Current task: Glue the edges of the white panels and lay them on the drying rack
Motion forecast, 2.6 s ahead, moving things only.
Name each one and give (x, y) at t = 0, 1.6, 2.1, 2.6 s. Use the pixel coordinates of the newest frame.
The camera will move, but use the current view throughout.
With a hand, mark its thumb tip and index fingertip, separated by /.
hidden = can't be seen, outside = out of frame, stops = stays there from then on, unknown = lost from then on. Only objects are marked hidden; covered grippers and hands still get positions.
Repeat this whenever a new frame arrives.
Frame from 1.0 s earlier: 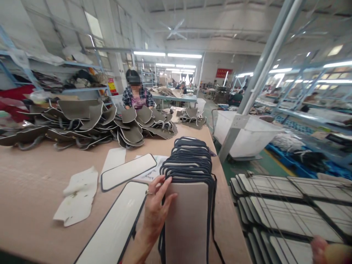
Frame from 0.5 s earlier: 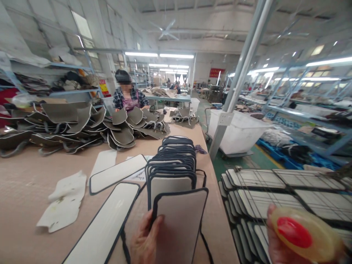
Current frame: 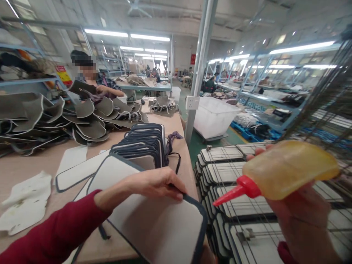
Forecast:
white panel with dark trim: (147, 214) (160, 211) (159, 220) (151, 226)
yellow glue bottle with red nozzle: (286, 170) (308, 191) hidden hidden
left hand: (184, 201)/(187, 208) (205, 197)/(205, 202) (203, 192)/(200, 198) (194, 185)/(194, 191)
right hand: (303, 173)/(279, 148) (323, 198)/(298, 165) unknown

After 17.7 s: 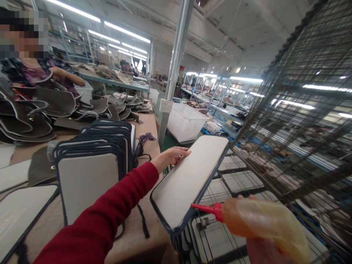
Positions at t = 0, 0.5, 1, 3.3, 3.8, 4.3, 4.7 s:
white panel with dark trim: (190, 180) (189, 173) (183, 176) (182, 165) (180, 165) (181, 168) (192, 180)
yellow glue bottle with red nozzle: (261, 224) (243, 227) (292, 202) hidden hidden (262, 190) (248, 172)
left hand: (194, 154)/(192, 150) (192, 148)/(190, 145) (189, 148)/(186, 145) (182, 142)/(177, 139) (180, 143)/(176, 140) (183, 146)/(178, 143) (196, 157)/(194, 150)
right hand: (255, 227)/(264, 209) (247, 238)/(252, 208) (299, 206)/(297, 189) unknown

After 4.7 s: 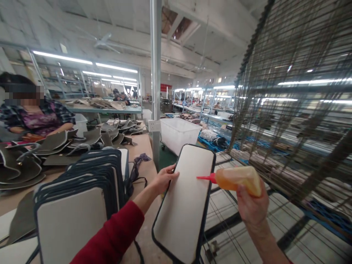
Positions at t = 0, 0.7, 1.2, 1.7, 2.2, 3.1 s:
white panel with dark trim: (185, 199) (189, 208) (185, 214) (191, 216) (203, 225) (222, 209)
yellow glue bottle with red nozzle: (237, 180) (242, 198) (249, 227) (256, 223) (263, 220) outside
left hand: (184, 174)/(184, 166) (191, 183)/(194, 172) (189, 189)/(196, 177) (194, 190)/(202, 178) (211, 196)/(219, 185) (214, 189)/(216, 176)
right hand: (236, 181)/(248, 170) (241, 202)/(254, 190) (252, 226)/(267, 217) unknown

